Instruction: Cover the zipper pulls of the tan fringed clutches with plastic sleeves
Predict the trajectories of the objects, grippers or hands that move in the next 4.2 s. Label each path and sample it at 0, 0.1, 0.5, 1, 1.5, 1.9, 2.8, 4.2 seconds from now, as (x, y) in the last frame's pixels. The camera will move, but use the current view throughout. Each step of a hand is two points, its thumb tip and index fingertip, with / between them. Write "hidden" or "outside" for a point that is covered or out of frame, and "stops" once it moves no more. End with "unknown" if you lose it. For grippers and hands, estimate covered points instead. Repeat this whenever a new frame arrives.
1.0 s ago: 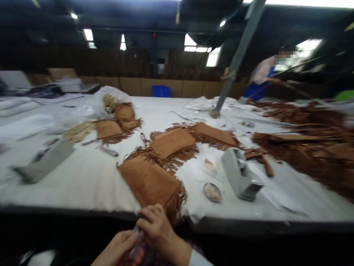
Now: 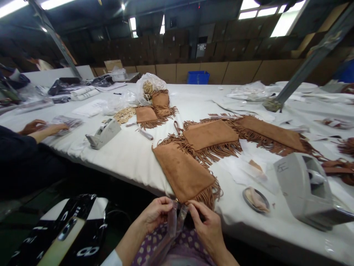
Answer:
translucent plastic sleeve: (173, 219) (172, 219) (166, 217) (164, 213) (167, 212) (168, 211) (164, 210) (168, 214)
left hand: (174, 205)/(172, 205) (175, 204)/(173, 204) (173, 201)/(169, 200) (172, 198)/(172, 204) (174, 199)/(174, 202) (175, 197)/(173, 200) (165, 192)/(171, 206) (149, 213)/(149, 205)
right hand: (189, 205)/(185, 202) (184, 208)/(181, 217) (174, 198)/(178, 216) (179, 205)/(177, 213) (179, 200)/(174, 195) (181, 205)/(180, 198) (171, 197)/(174, 208) (173, 196)/(178, 210)

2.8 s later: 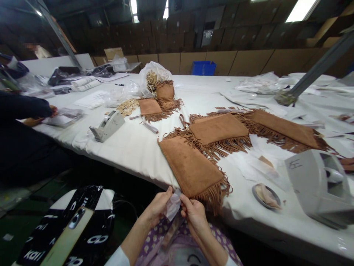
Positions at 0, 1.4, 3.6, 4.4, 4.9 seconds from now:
left hand: (174, 188)/(180, 201) (157, 207)/(156, 199) unknown
right hand: (180, 193)/(182, 203) (183, 192)/(188, 206) (344, 240)/(335, 243) (180, 197)/(183, 212) (181, 198)/(185, 211)

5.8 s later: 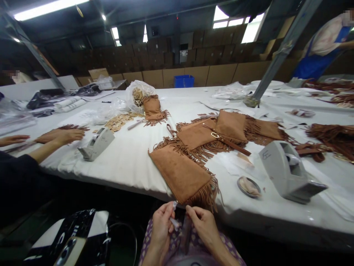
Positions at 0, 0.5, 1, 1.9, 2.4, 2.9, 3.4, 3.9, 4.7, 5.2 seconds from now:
tan fringed clutch: (180, 173) (180, 172) (174, 177) (141, 161) (138, 139) (137, 122) stops
tan fringed clutch: (196, 137) (196, 137) (196, 137) (196, 137) (196, 137) (196, 137) (203, 139) (185, 148) (179, 155) (185, 143)
left hand: (173, 202)/(175, 204) (174, 202)/(173, 201) (171, 207)/(174, 206) (139, 151)/(135, 141) unknown
right hand: (185, 205)/(187, 218) (180, 201)/(175, 189) (194, 177)/(195, 169) (211, 182)/(212, 176) (212, 182)/(212, 176) (213, 182)/(212, 177) (213, 183)/(213, 177) (212, 184)/(212, 179) (212, 184)/(212, 180) (206, 176)/(206, 168)

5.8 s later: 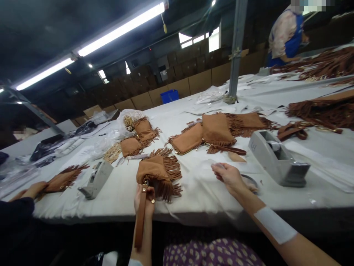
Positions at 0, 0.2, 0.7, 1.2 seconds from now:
tan fringed clutch: (153, 170) (158, 175) (160, 180) (162, 182)
translucent plastic sleeve: (215, 168) (231, 204) (204, 215) (218, 227)
left hand: (143, 184)/(143, 183) (163, 190)/(160, 187) (182, 214)/(173, 201) (217, 224)/(220, 233)
right hand: (211, 166)/(213, 167) (214, 184)/(211, 186) (212, 201)/(221, 215) (222, 221)/(225, 230)

